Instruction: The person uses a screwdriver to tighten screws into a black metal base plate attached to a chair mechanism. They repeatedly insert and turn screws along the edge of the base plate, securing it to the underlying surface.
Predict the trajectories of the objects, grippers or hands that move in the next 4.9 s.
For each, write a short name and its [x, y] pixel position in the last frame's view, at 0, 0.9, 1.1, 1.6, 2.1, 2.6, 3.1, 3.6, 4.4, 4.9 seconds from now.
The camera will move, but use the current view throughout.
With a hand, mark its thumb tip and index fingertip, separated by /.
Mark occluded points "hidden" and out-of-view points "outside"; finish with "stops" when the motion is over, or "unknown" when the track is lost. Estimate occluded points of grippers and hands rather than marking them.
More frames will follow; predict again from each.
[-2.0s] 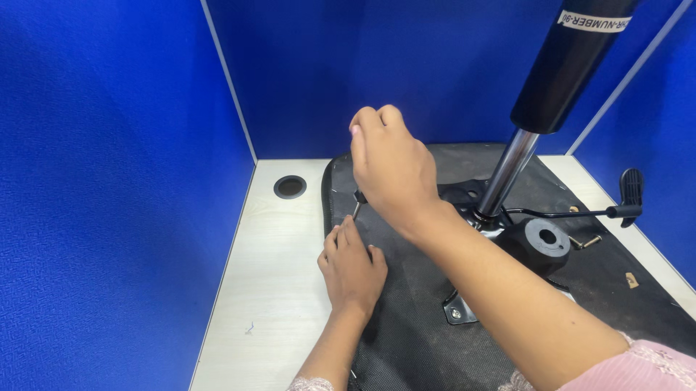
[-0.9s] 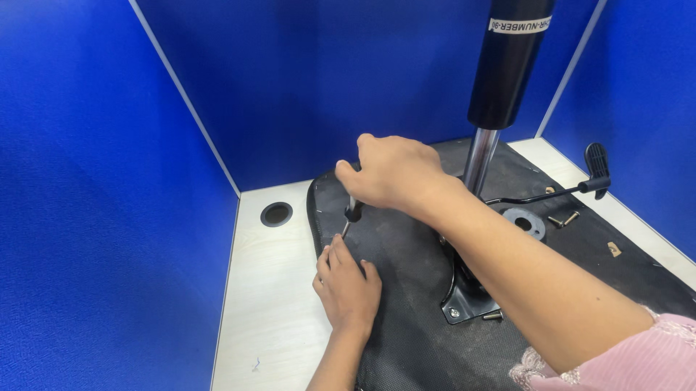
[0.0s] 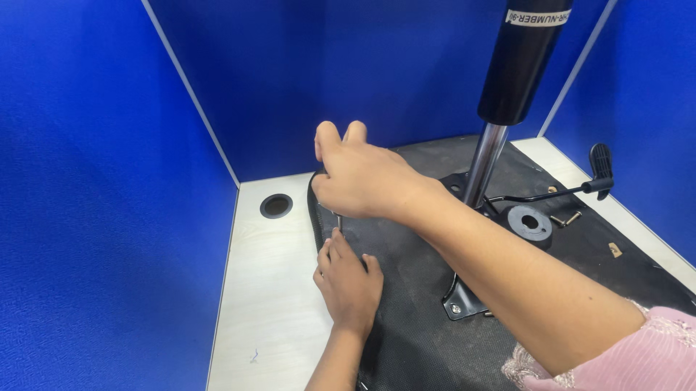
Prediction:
black-handled screwdriver: [336, 198] [328, 191] [329, 196] [317, 196] [326, 186] [338, 183] [328, 190] [335, 189] [334, 196] [334, 188]
right hand: [331, 181]/[334, 154] [274, 164]/[290, 158] [273, 174]/[298, 174] [293, 161]/[284, 168] [291, 158]/[295, 147] [335, 140]/[340, 130] [301, 167]/[333, 154] [309, 146]/[343, 151] [317, 159]/[318, 146] [307, 148]/[335, 150]

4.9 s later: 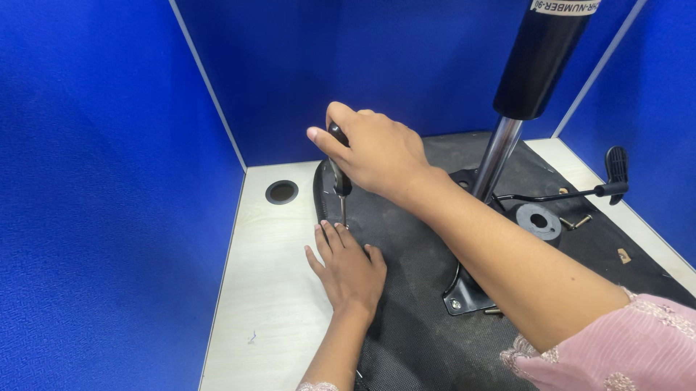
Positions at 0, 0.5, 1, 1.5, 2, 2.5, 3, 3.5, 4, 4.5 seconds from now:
black-handled screwdriver: [340, 176] [332, 182] [333, 170] [340, 166] [346, 169] [355, 168] [358, 177] [354, 172] [345, 176] [340, 179]
left hand: [366, 248]/[335, 226] [367, 247]/[337, 227] [365, 246]/[336, 225] [365, 245]/[336, 226] [366, 245]/[336, 225] [366, 245]/[338, 226] [366, 246]/[332, 220] [385, 180]/[335, 139] [363, 133]/[363, 152] [354, 136]/[354, 151]
right hand: [315, 133]/[343, 137] [317, 135]/[312, 119] [316, 126]/[320, 121] [308, 121]/[344, 121] [335, 122]/[327, 105] [342, 118]/[361, 116] [355, 136]/[362, 134] [337, 131]/[367, 136] [352, 149]/[342, 107] [341, 133]/[322, 112]

